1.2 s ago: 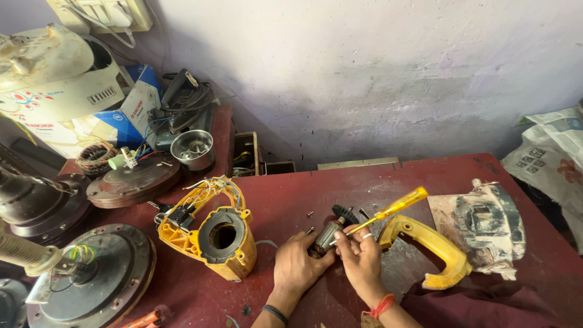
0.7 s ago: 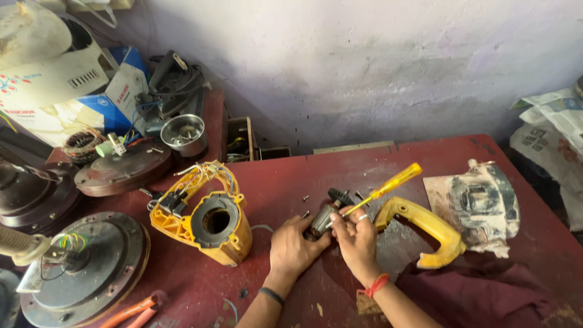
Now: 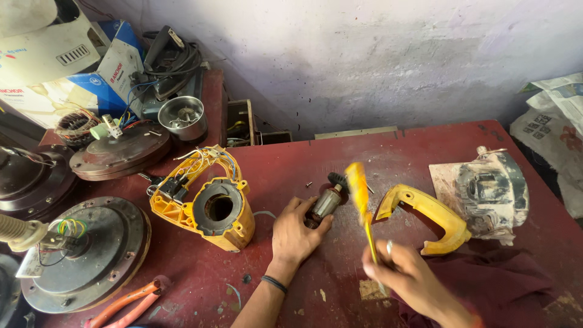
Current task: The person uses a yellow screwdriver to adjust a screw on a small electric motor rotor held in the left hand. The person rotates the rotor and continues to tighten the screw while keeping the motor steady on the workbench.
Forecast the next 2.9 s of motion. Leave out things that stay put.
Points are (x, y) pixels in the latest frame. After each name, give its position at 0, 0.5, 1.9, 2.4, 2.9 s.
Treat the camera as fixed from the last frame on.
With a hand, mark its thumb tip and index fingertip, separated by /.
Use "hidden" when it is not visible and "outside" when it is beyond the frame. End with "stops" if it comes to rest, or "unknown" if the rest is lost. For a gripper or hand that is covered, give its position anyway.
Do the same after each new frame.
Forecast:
yellow screwdriver: (366, 219) (357, 266) (356, 283) stops
motor rotor with black fan: (327, 201) (333, 200) (343, 214) (333, 205) (338, 215)
maroon cloth: (483, 284) (483, 284) (483, 284) (466, 271) (471, 271)
left hand: (331, 219)/(315, 200) (338, 218)/(322, 206) (352, 235)/(342, 205) (345, 225)/(330, 203) (348, 227)/(337, 205)
right hand: (368, 269)/(371, 275) (395, 298)/(393, 288) (368, 242)/(382, 230) (430, 296)/(421, 266) (436, 291)/(440, 281)

